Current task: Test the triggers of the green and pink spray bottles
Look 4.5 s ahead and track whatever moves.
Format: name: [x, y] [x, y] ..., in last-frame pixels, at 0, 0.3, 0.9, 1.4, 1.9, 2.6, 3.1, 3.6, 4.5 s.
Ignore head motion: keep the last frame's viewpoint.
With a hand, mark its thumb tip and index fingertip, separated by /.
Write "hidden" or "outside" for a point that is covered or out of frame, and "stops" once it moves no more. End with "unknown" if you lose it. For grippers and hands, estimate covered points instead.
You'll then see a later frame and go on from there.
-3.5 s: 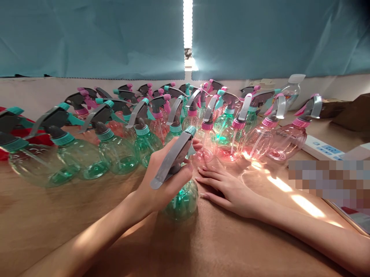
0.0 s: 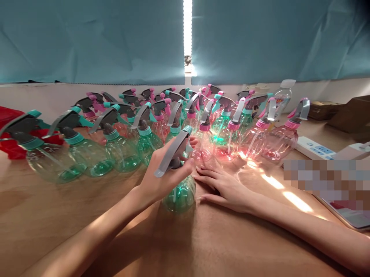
green spray bottle: [179, 180] [178, 180] [118, 205] outside outside [26, 174] [26, 173] [22, 167] [22, 167]
green spray bottle: [47, 154] [47, 154] [47, 154] [47, 154] [47, 154] [49, 170] [51, 169] [46, 175] [120, 253]
left hand: [192, 159]/[197, 142] [197, 165]/[195, 139] [108, 211]/[110, 182] outside outside outside [2, 176]/outside outside [138, 216]/[147, 196]
right hand: [200, 199]/[194, 178] [190, 214]/[185, 170] [109, 248]/[116, 190] outside/[27, 185] [6, 185]/[39, 166] [22, 164]/[33, 155] [28, 162]/[36, 152] [22, 167]/[31, 158] [114, 257]/[134, 232]

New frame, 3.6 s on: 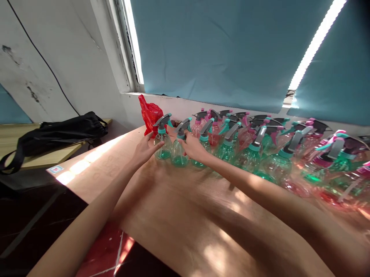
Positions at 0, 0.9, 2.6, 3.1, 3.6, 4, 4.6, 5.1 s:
green spray bottle: [180, 148] [278, 220] [312, 198] [313, 199] [314, 199] [313, 199] stops
left hand: [164, 141]/[155, 131] [332, 200]/[318, 190] [330, 180]/[340, 172] [340, 186]/[351, 174] [339, 183]/[350, 175] [334, 183]/[349, 174] [331, 183]/[346, 179] [326, 184]/[338, 184]
right hand: [179, 139]/[179, 135] [291, 219]/[283, 212] [316, 229]/[296, 201] [316, 227]/[295, 201] stops

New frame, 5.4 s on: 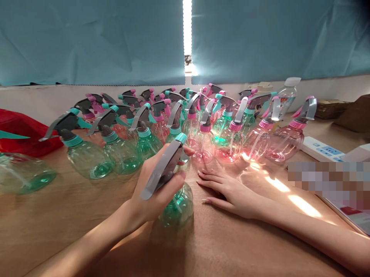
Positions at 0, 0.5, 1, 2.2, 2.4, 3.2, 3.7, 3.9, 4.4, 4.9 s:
left hand: [183, 172]/[194, 157] [185, 171]/[198, 152] [185, 170]/[197, 152] [185, 171]/[196, 155] [184, 172]/[195, 161] [180, 176]/[194, 168] [185, 175]/[199, 151] stops

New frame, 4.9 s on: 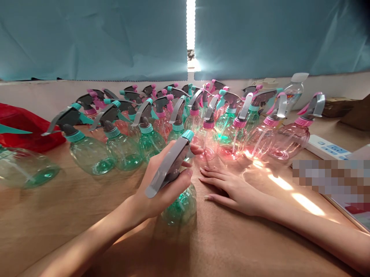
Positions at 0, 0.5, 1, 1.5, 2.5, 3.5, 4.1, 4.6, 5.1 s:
left hand: [191, 170]/[202, 149] [190, 169]/[202, 151] [186, 172]/[192, 168] [187, 167]/[194, 155] [191, 166]/[202, 150] [191, 168]/[201, 152] [193, 167]/[192, 169] [199, 170]/[201, 150] [201, 174]/[194, 146]

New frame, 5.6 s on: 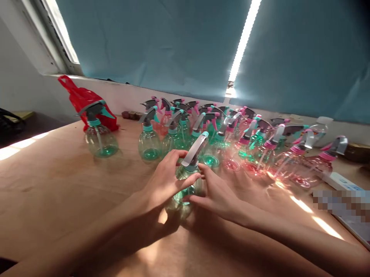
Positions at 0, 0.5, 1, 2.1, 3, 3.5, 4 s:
green spray bottle: [187, 178] [115, 162] [121, 147] [124, 136] stops
green spray bottle: [150, 139] [150, 139] [150, 139] [144, 147] [203, 200] [223, 185] [218, 179]
left hand: [199, 173]/[191, 158] [120, 155]/[118, 147] [124, 139]/[121, 130] [108, 149]/[106, 138] [229, 180]/[227, 166] [240, 168]/[245, 164] [233, 162]/[238, 158]
right hand: [185, 198]/[192, 164] [138, 155]/[148, 137] [138, 139]/[147, 126] [136, 137]/[142, 136] [216, 209]/[214, 191] [241, 200]/[232, 183] [237, 203]/[226, 181]

